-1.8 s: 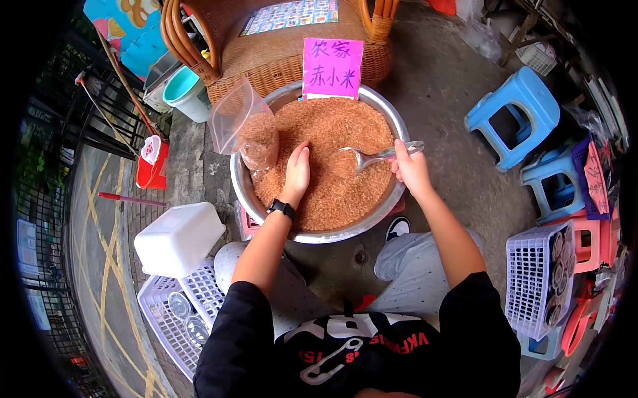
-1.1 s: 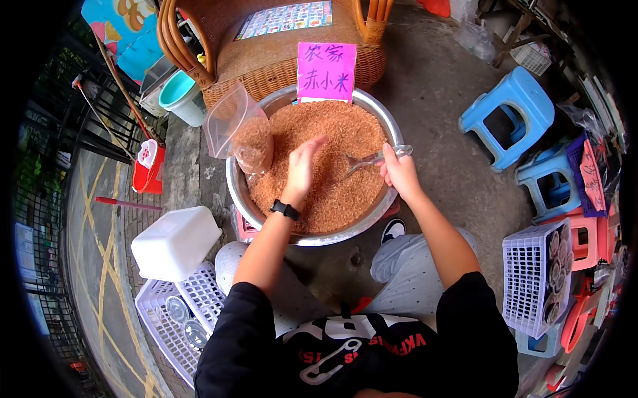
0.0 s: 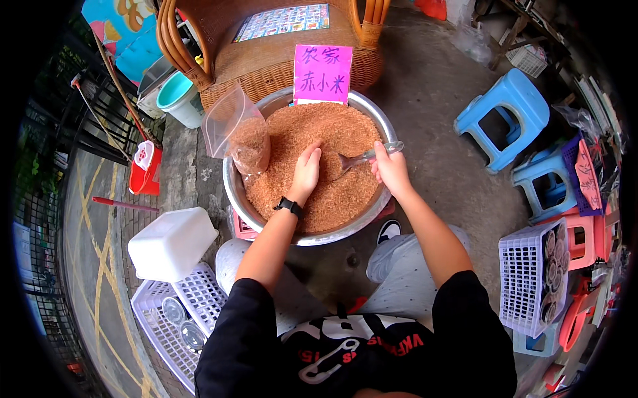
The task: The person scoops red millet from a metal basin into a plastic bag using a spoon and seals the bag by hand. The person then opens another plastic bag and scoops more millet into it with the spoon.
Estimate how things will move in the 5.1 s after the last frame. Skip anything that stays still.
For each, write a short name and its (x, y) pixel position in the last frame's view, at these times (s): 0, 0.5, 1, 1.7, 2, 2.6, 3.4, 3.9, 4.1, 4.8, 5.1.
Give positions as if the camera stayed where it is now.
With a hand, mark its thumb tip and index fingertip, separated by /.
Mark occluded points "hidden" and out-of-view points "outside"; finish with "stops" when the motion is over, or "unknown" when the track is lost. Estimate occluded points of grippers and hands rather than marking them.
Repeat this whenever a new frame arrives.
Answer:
metal serving spoon: (359, 158) (356, 160) (359, 161) (360, 159) (359, 159) (352, 146) (331, 116) (285, 127) (281, 134) (278, 120) (352, 108)
clear plastic bag of millet: (241, 133) (241, 133) (241, 133) (241, 133) (241, 133) (242, 133) (250, 136) (251, 144) (251, 140) (247, 134) (242, 132)
left hand: (318, 148)/(320, 140) (282, 163)/(278, 154) (286, 163)/(281, 154) (324, 151)/(334, 147) (288, 150)/(296, 146) (236, 160)/(213, 138) (278, 155)/(274, 139) (279, 159)/(277, 142) (278, 158)/(277, 144) (262, 150)/(261, 140) (240, 144)/(235, 127)
right hand: (377, 140)/(373, 159) (376, 142)/(372, 161) (380, 143)/(374, 163) (377, 142)/(373, 161) (379, 141)/(373, 160) (379, 128)/(368, 147) (368, 99)/(351, 119) (322, 109)/(307, 128) (305, 121)/(290, 138) (301, 134)/(295, 130) (389, 105)/(374, 113)

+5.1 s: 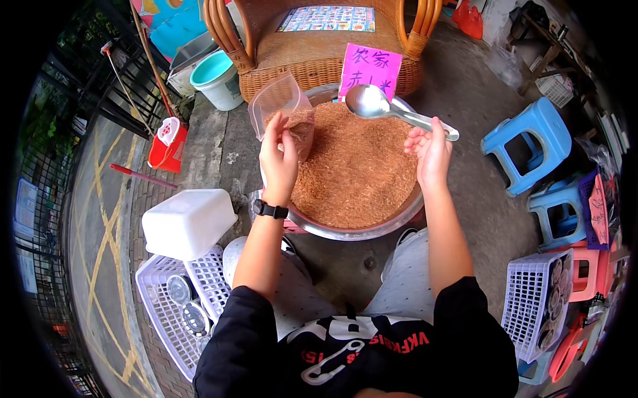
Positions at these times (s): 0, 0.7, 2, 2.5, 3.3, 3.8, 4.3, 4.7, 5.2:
metal serving spoon: (402, 113) (426, 163) (405, 169) (398, 172) (399, 172) (395, 173) stops
left hand: (287, 130)/(284, 113) (355, 209)/(341, 174) (358, 197)/(340, 169) (360, 183)/(343, 163) (376, 180)/(363, 161) (351, 156)/(348, 151) (344, 148)/(345, 147) (356, 152)/(367, 157) (344, 143)/(344, 137)
right hand: (437, 117)/(421, 122) (455, 140)/(445, 157) (427, 148)/(416, 162) (418, 153)/(407, 160) (410, 154)/(400, 166) (406, 151)/(397, 171) (409, 158)/(401, 182) stops

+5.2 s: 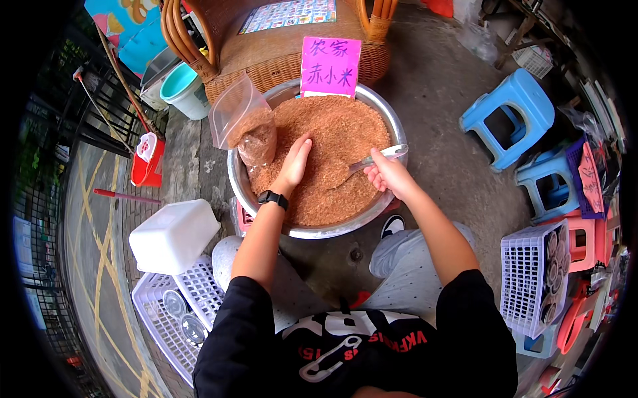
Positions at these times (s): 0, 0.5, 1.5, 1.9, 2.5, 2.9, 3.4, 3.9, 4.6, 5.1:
left hand: (309, 139)/(310, 132) (321, 141)/(327, 136) (321, 135)/(320, 126) (327, 136)/(339, 141) (323, 141)/(337, 151) (317, 133)/(317, 126) (330, 140)/(342, 144) (323, 146)/(336, 159) (321, 137)/(333, 141) (303, 141)/(312, 146)

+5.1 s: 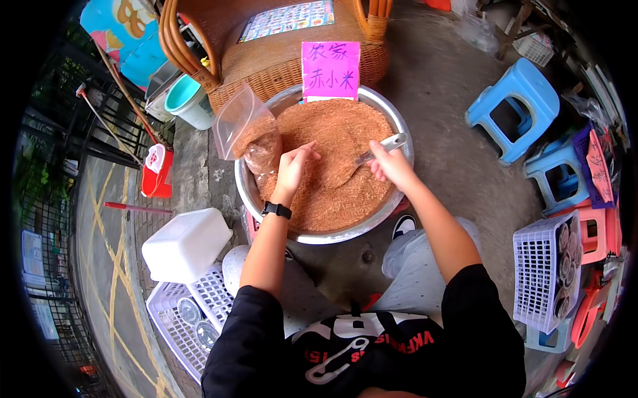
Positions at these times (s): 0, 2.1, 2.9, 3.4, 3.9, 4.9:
metal serving spoon: (365, 158) (339, 121) (291, 138) (286, 137) (345, 104) (357, 134)
left hand: (307, 148)/(317, 152) (255, 148)/(253, 147) (286, 151)/(286, 144) (276, 148)/(275, 143) (252, 138)/(251, 131) (307, 162)/(311, 155)
right hand: (373, 140)/(371, 162) (366, 102)/(351, 124) (294, 129)/(290, 146) (287, 143)/(294, 143) (361, 100)/(350, 111) (364, 120)/(367, 134)

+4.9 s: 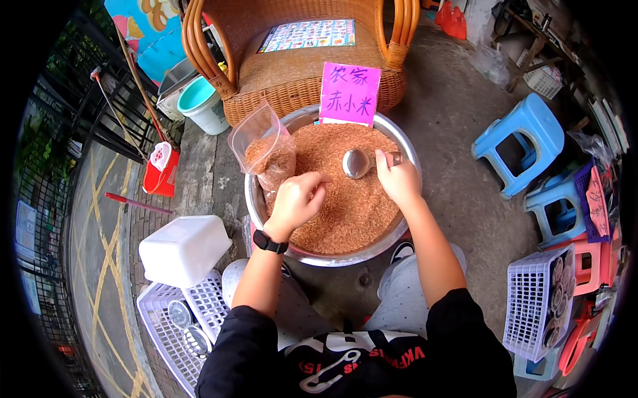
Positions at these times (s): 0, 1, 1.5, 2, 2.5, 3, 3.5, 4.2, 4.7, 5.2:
metal serving spoon: (373, 162) (365, 159) (365, 159) (365, 160) (364, 159) (394, 159) (418, 166) (399, 181) (382, 182) (397, 183)
right hand: (381, 149)/(382, 163) (371, 147)/(371, 155) (372, 147)/(372, 156) (372, 146)/(371, 154) (370, 148)/(372, 156) (400, 147)/(401, 156) (435, 156)/(422, 165) (417, 168)/(401, 174) (406, 167)/(386, 176) (421, 160)/(401, 173)

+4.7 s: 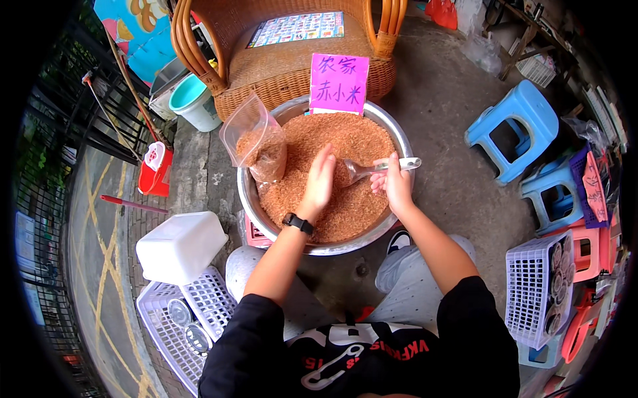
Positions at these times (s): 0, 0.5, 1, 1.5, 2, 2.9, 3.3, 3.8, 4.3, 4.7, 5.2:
metal serving spoon: (372, 169) (387, 169) (362, 174) (375, 165) (364, 181) (368, 148) (347, 132) (301, 146) (309, 129) (363, 132) (379, 146)
left hand: (332, 155)/(330, 143) (315, 165)/(318, 163) (324, 162)/(336, 157) (300, 174)/(302, 170) (319, 180)/(318, 174) (263, 159)/(258, 146) (293, 163)/(294, 150) (293, 165)/(295, 154) (278, 159)/(280, 148) (257, 144)/(248, 127) (260, 146)/(247, 125)
right hand: (396, 152)/(376, 162) (410, 145)/(391, 160) (387, 152)/(366, 166) (401, 142)/(378, 157) (386, 155)/(366, 172) (404, 131)/(373, 139) (383, 118)/(353, 124) (315, 134)/(302, 131) (320, 134)/(311, 125) (387, 119)/(368, 125) (405, 125)/(388, 138)

